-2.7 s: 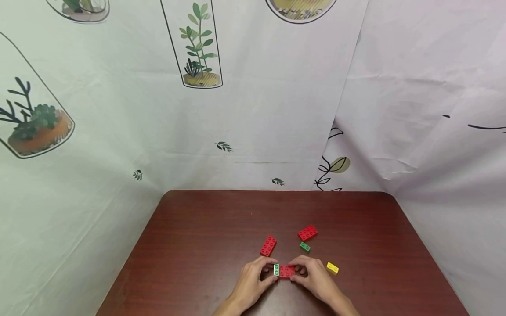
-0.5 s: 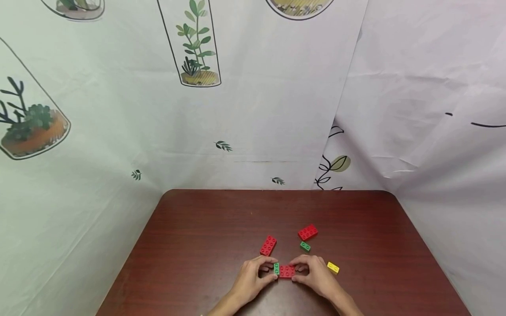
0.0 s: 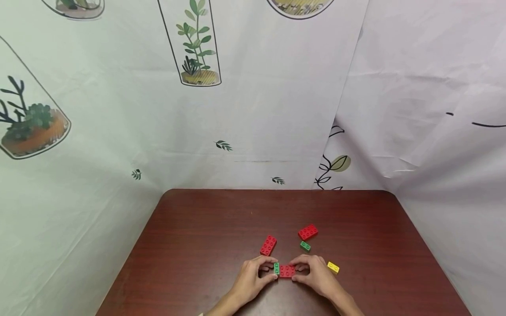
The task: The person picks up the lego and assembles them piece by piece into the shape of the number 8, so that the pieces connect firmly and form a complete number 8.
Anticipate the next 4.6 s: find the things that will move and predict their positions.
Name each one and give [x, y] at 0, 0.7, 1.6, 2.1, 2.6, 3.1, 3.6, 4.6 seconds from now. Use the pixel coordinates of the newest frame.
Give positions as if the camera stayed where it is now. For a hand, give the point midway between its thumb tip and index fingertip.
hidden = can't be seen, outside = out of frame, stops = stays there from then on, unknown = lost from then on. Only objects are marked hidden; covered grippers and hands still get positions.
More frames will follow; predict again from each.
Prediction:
right hand: [286, 276] [286, 277] [292, 267] [301, 254] [304, 250] stops

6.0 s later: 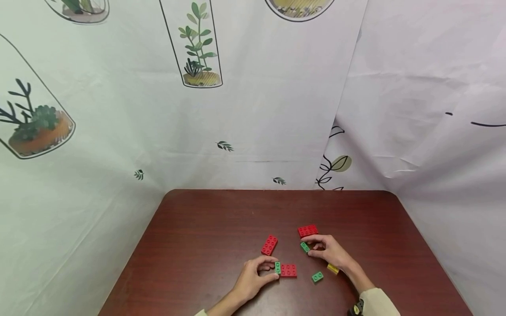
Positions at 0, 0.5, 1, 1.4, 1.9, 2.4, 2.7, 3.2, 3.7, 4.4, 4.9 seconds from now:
small green lego brick: [305, 248] [305, 249] [306, 248] [305, 248] [305, 247] [303, 248] [302, 251] [299, 255] [296, 261] [295, 265] [295, 266]
right hand: [303, 250] [303, 251] [304, 251] [303, 250] [302, 249] [300, 251] [299, 252] [295, 258] [292, 264] [291, 269] [291, 272]

